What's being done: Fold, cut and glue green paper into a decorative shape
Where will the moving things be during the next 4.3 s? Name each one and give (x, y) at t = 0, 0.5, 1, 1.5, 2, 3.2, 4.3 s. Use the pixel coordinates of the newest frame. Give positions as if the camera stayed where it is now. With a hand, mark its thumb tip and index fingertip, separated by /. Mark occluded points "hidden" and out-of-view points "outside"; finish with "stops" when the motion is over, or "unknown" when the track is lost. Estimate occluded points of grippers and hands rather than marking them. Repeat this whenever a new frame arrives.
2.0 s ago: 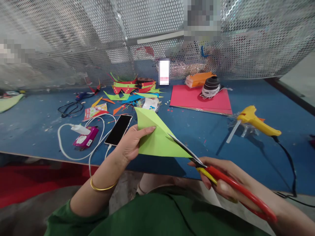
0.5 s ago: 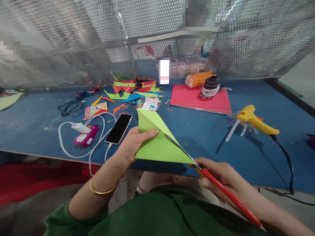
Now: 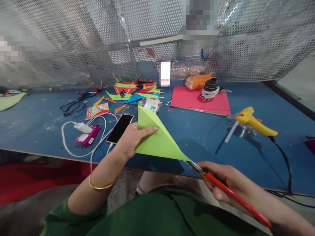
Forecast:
red and yellow handled scissors: (211, 178) (251, 120) (189, 128) (201, 128) (192, 141) (217, 185) (210, 178)
folded green paper: (156, 138) (153, 144) (153, 145) (164, 132) stops
left hand: (159, 129)/(157, 127) (168, 135)/(166, 127) (177, 121)/(183, 111) (184, 154)/(180, 165) (167, 139)/(166, 137) (180, 143)/(179, 143) (185, 145)/(181, 145)
right hand: (206, 191)/(190, 172) (217, 134)/(226, 114) (179, 142)/(178, 127) (189, 128)/(192, 122) (176, 143)/(184, 137) (211, 193)/(205, 185) (203, 184)/(203, 186)

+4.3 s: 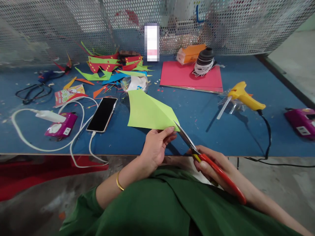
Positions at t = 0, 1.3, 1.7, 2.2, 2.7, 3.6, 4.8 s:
right hand: (194, 163)/(194, 164) (194, 166)/(195, 165) (194, 166)/(194, 165) (196, 168)/(194, 163) (193, 162)/(192, 164) (192, 160)/(196, 167) (186, 158)/(188, 162)

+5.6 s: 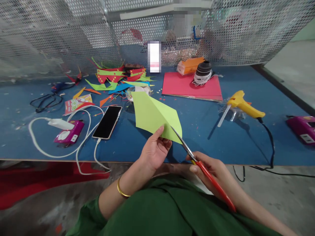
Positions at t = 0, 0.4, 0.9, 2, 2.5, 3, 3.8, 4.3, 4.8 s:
red and yellow handled scissors: (197, 163) (196, 163) (194, 161) (193, 160) (192, 158) (190, 158) (189, 159) (188, 157) (187, 157)
folded green paper: (157, 117) (153, 118) (156, 121) (155, 119) (157, 123) (156, 121) (155, 122) (154, 125) (154, 126)
left hand: (164, 126)/(163, 127) (163, 127)/(160, 127) (166, 131)/(164, 129) (166, 130)/(163, 128) (168, 133)/(166, 132) (167, 133)/(165, 132) (160, 128)/(161, 125) (161, 131)/(163, 129) (161, 131)/(162, 129)
right hand: (187, 164)/(187, 164) (188, 169)/(188, 166) (187, 166)/(187, 165) (185, 162)/(184, 163) (185, 161)/(185, 163) (182, 159)/(184, 165) (181, 164)/(177, 152) (182, 163)/(177, 154) (179, 161)/(181, 135)

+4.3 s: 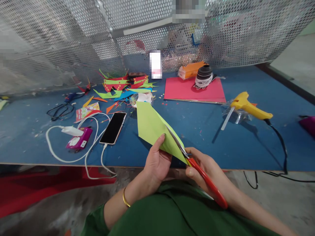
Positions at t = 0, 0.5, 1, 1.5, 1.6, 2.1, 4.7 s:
red and yellow handled scissors: (190, 161) (189, 162) (190, 160) (189, 160) (189, 159) (188, 159) (214, 135)
folded green paper: (157, 130) (157, 131) (156, 129) (156, 129) (156, 129) (157, 129) (170, 126)
left hand: (164, 135)/(166, 133) (164, 135)/(165, 133) (165, 136)/(165, 134) (165, 136)/(166, 134) (166, 136)/(166, 134) (166, 136)/(166, 134) (180, 78)/(175, 78)
right hand: (184, 168)/(180, 158) (182, 166)/(184, 139) (182, 165)/(181, 140) (181, 160)/(177, 143) (181, 160)/(177, 144) (182, 159)/(175, 144) (208, 140)/(203, 127)

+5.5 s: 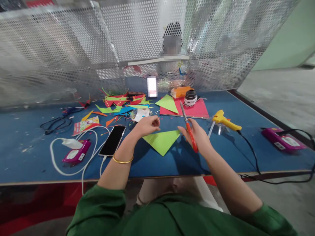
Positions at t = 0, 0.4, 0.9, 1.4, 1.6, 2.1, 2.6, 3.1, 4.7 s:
red and yellow handled scissors: (188, 128) (184, 131) (183, 131) (178, 133) stops
folded green paper: (162, 141) (162, 146) (160, 131) (167, 139) (162, 128) (159, 139) (160, 152) (159, 149) (158, 143)
left hand: (161, 130)/(159, 127) (157, 140)/(154, 137) (153, 133)/(151, 134) (161, 131)/(163, 133) (154, 125)/(146, 114) (153, 134)/(154, 134) (159, 140)/(161, 134) (159, 137)/(160, 134) unknown
right hand: (179, 127)/(188, 120) (182, 130)/(188, 128) (183, 132)/(188, 130) (174, 126)/(169, 119) (179, 124)/(179, 129) (164, 154)/(168, 158) (171, 133)/(172, 136) (175, 126)/(172, 136) (172, 136)/(173, 139)

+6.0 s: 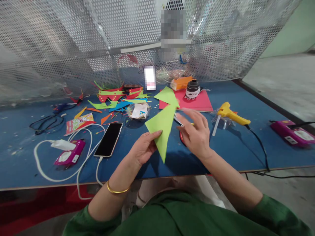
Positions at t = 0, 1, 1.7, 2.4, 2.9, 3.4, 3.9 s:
red and yellow handled scissors: (183, 128) (182, 126) (189, 128) (179, 136) (176, 137) stops
folded green paper: (162, 127) (158, 143) (149, 133) (153, 128) stops
left hand: (163, 132)/(163, 132) (159, 136)/(156, 133) (148, 126)/(146, 126) (154, 123)/(151, 124) (156, 126)/(154, 125) stops
right hand: (180, 126)/(175, 121) (183, 132)/(182, 130) (188, 134)/(187, 125) (176, 147)/(173, 129) (175, 146)/(171, 131) stops

